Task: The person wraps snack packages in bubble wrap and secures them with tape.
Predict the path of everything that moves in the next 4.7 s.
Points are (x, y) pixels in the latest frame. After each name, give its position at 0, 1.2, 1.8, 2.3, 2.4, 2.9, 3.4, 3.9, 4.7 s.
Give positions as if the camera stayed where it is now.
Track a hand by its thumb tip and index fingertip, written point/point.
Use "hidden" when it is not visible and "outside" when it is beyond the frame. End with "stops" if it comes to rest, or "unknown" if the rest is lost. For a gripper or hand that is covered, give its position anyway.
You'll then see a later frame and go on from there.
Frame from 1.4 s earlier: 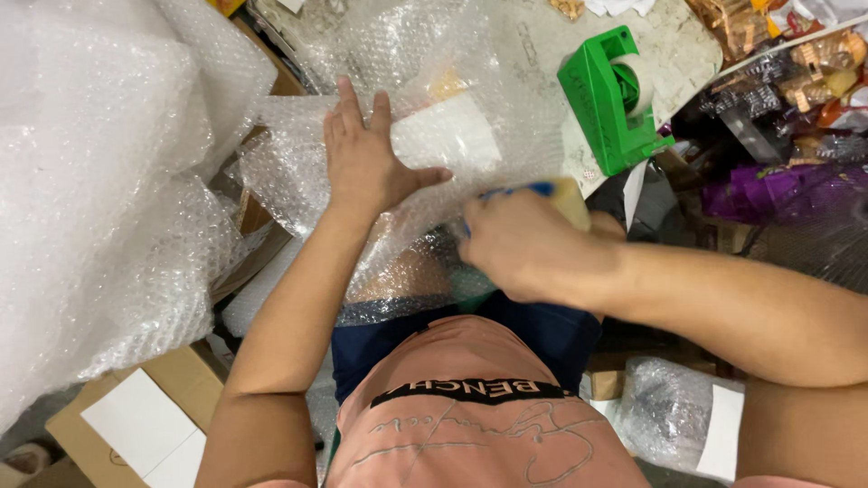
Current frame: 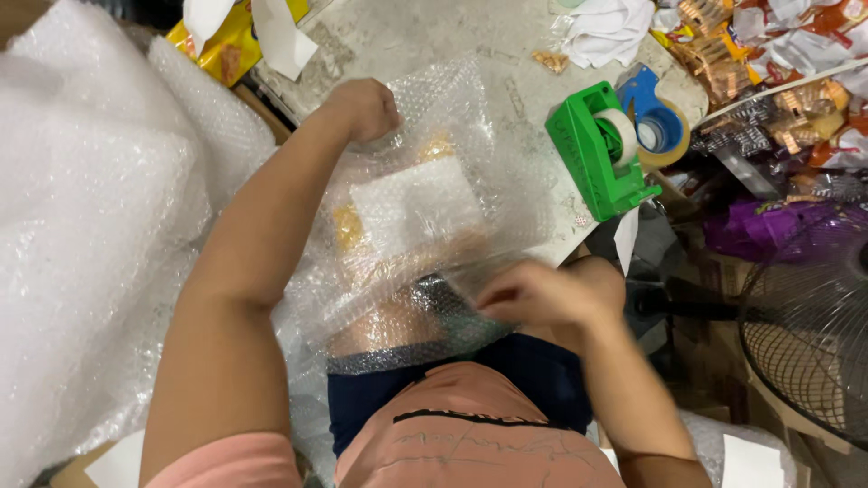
bubble-wrapped bundle of yellow snack packs: (410, 214) (420, 258) (481, 99) (468, 206) (468, 201) (467, 210) (475, 205) (466, 208) (479, 221)
blue handheld tape dispenser: (651, 122) (651, 122) (651, 122) (651, 122) (651, 122) (651, 122) (651, 122) (651, 122) (638, 107)
left hand: (392, 122)/(384, 123) (433, 295)/(403, 181) (386, 258)/(352, 117) (436, 294)/(406, 199) (434, 302)/(389, 204) (444, 297)/(444, 241) (476, 220)/(461, 198) (466, 190)/(469, 147) (478, 234)/(484, 177)
right hand: (502, 304)/(495, 296) (460, 243)/(463, 233) (554, 160)/(542, 145) (560, 218)/(551, 193) (558, 254)/(556, 219) (505, 247)/(512, 216) (506, 201)/(528, 175) (496, 185)/(498, 131) (641, 123)/(658, 107)

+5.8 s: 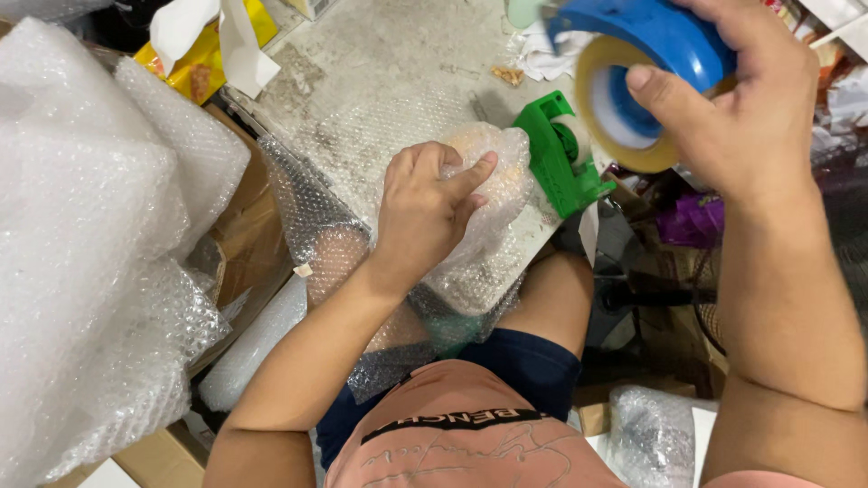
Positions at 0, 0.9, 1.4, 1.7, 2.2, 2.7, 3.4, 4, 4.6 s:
bubble-wrapped bundle of yellow snack packs: (477, 197) (475, 205) (449, 204) (470, 189) (468, 204) (451, 201) (361, 199) (365, 236) (384, 252)
blue handheld tape dispenser: (644, 75) (535, 259) (613, 269) (557, 263) (510, 264) (558, 248) (538, 138) (449, 164) (459, 150)
left hand: (481, 203)/(493, 159) (460, 196)/(477, 160) (451, 232)/(425, 155) (478, 215)/(438, 140) (461, 202)/(409, 136) (442, 196)/(391, 136) (238, 265)/(181, 231) (306, 225)/(282, 184) (356, 164)/(326, 156)
right hand: (646, 91)/(680, 24) (543, 294)/(525, 250) (652, 290)/(626, 205) (580, 284)/(573, 207) (518, 306)/(503, 259) (522, 241)/(507, 214) (521, 182)/(517, 156) (472, 202)/(453, 188) (494, 232)/(493, 208)

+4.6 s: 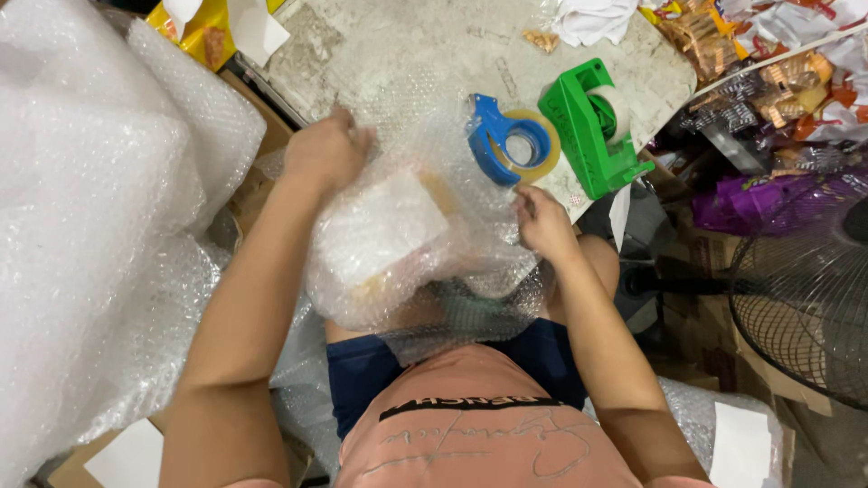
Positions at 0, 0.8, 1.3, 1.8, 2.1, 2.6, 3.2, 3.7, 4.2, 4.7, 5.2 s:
bubble-wrapped bundle of yellow snack packs: (407, 230) (436, 282) (478, 223) (471, 211) (484, 224) (460, 213) (456, 251) (461, 238) (463, 226) (462, 225) (447, 204)
left hand: (381, 140)/(351, 131) (295, 202)/(318, 218) (360, 315)/(348, 185) (370, 247)/(334, 160) (397, 301)/(325, 195) (410, 302)/(314, 217) (426, 316)/(422, 253) (461, 215)/(445, 199) (434, 286)/(438, 253) (491, 242)/(487, 161) (456, 176)/(441, 142)
right hand: (519, 213)/(520, 188) (524, 303)/(523, 262) (524, 277)/(566, 258) (435, 284)/(425, 225) (443, 288)/(441, 229) (638, 245)/(642, 190) (567, 286)/(524, 234) (478, 249)/(502, 213) (511, 207)/(521, 175) (479, 203)/(486, 190) (467, 161)/(465, 138)

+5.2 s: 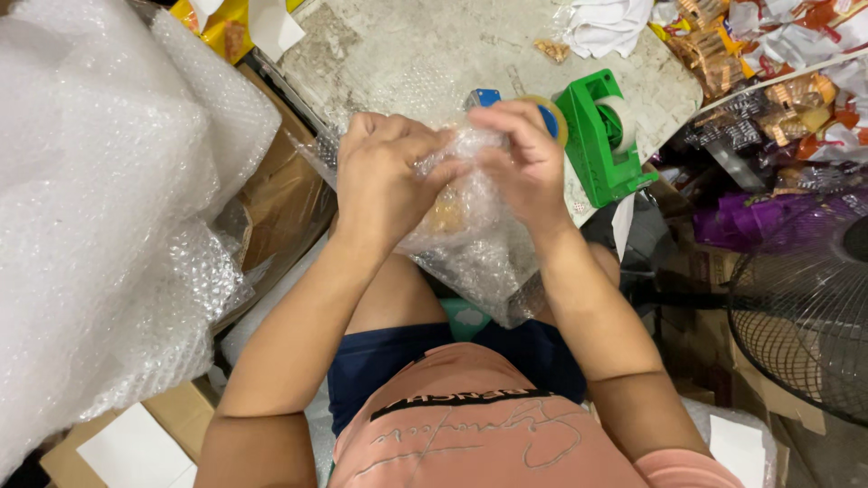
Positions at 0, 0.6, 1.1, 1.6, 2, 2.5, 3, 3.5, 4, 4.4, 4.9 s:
bubble-wrapped bundle of yellow snack packs: (454, 197) (461, 210) (450, 202) (460, 195) (453, 184) (459, 188) (461, 189) (461, 191) (480, 203) (481, 227) (485, 193)
blue handheld tape dispenser: (532, 115) (532, 115) (496, 115) (590, 54) (558, 156) (557, 241) (586, 235) (639, 311) (567, 294) (665, 193) (583, 285)
left hand: (464, 169)/(452, 134) (514, 222)/(514, 179) (499, 216)/(496, 180) (519, 201)/(511, 168) (501, 163)/(491, 110) (506, 179)/(492, 146) (504, 182)/(491, 145) (507, 177)/(485, 141) (472, 250)/(441, 176) (507, 257)/(428, 156) (469, 193)/(451, 140)
right hand: (475, 155)/(475, 132) (541, 158)/(554, 122) (510, 135)/(509, 95) (627, 59)/outside (593, 154)/(599, 84) (566, 273)/(553, 215) (596, 260)/(563, 213) (630, 327)/(578, 238) (572, 316)/(522, 217) (717, 190)/(688, 99) (577, 301)/(574, 234)

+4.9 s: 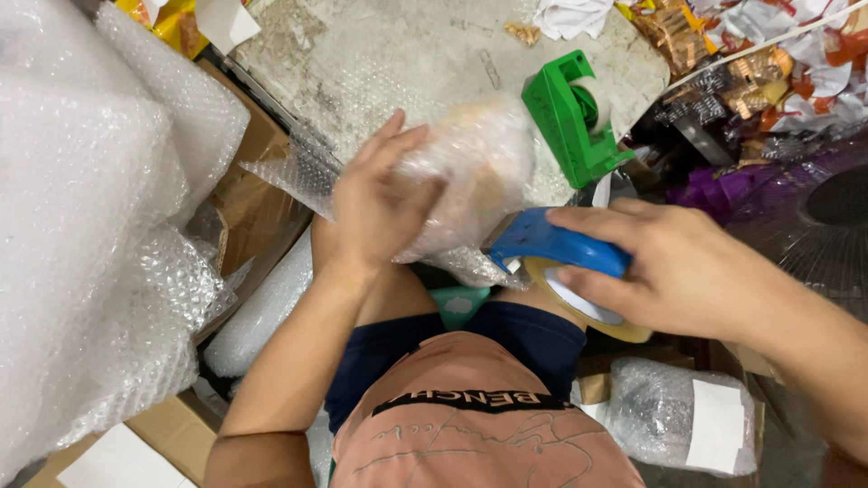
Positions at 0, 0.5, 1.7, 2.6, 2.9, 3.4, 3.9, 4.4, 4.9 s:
bubble-wrapped bundle of yellow snack packs: (461, 176) (470, 188) (444, 175) (421, 164) (346, 153) (371, 230) (364, 227) (368, 222) (377, 234)
blue handheld tape dispenser: (570, 264) (561, 270) (550, 247) (567, 277) (564, 110) (487, 121) (486, 129) stops
white paper label: (602, 190) (602, 190) (602, 190) (602, 190) (602, 190) (602, 190) (602, 190) (602, 190) (642, 225)
left hand: (445, 177)/(422, 122) (466, 206)/(395, 111) (432, 176)/(318, 98) (387, 183)/(374, 120) (230, 193)/(259, 142) (286, 294)/(279, 223) (365, 208)/(303, 148) (399, 213)/(356, 163) (408, 215)/(363, 163)
right hand: (561, 281)/(554, 213) (545, 294)/(530, 223) (551, 295)/(533, 233) (601, 313)/(563, 294) (541, 170)/(522, 132) (486, 166)/(460, 145) (589, 178)/(593, 164) (633, 151)/(619, 146) (628, 216)/(650, 164)

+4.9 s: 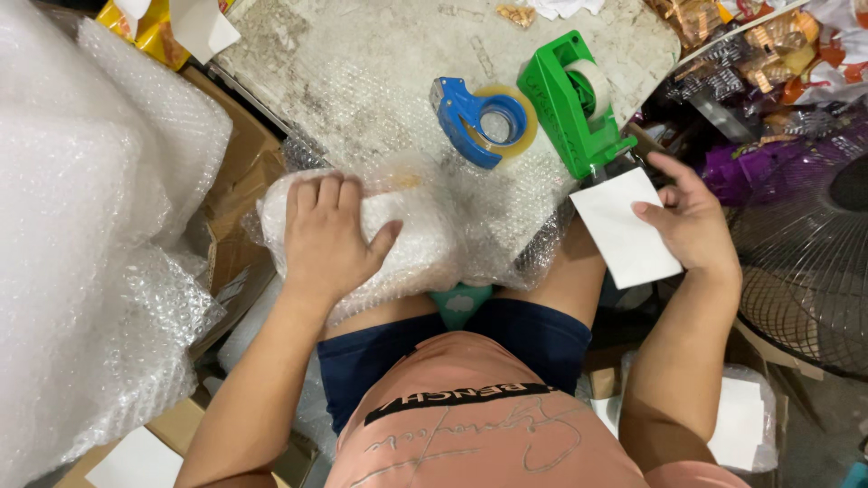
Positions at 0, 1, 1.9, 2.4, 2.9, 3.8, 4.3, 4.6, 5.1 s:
bubble-wrapped bundle of yellow snack packs: (366, 237) (359, 251) (353, 240) (350, 236) (350, 237) (346, 238) (368, 227) (368, 230) outside
white paper label: (625, 228) (390, 244) (407, 234) (407, 231) (407, 227) (400, 229) (400, 225) (382, 245) outside
left hand: (395, 218)/(349, 167) (347, 167)/(326, 184) (413, 245)/(386, 162) (402, 270)/(375, 158) (403, 270)/(376, 160) (388, 293)/(374, 157) (274, 215)/(262, 200) (297, 258)/(277, 221) outside
right hand: (630, 210)/(653, 155) (405, 216)/(403, 180) (569, 164)/(584, 145) (624, 134)/(628, 136) (618, 163)/(625, 167) (429, 286)/(457, 289) (474, 224)/(462, 215) (490, 212)/(451, 195) outside

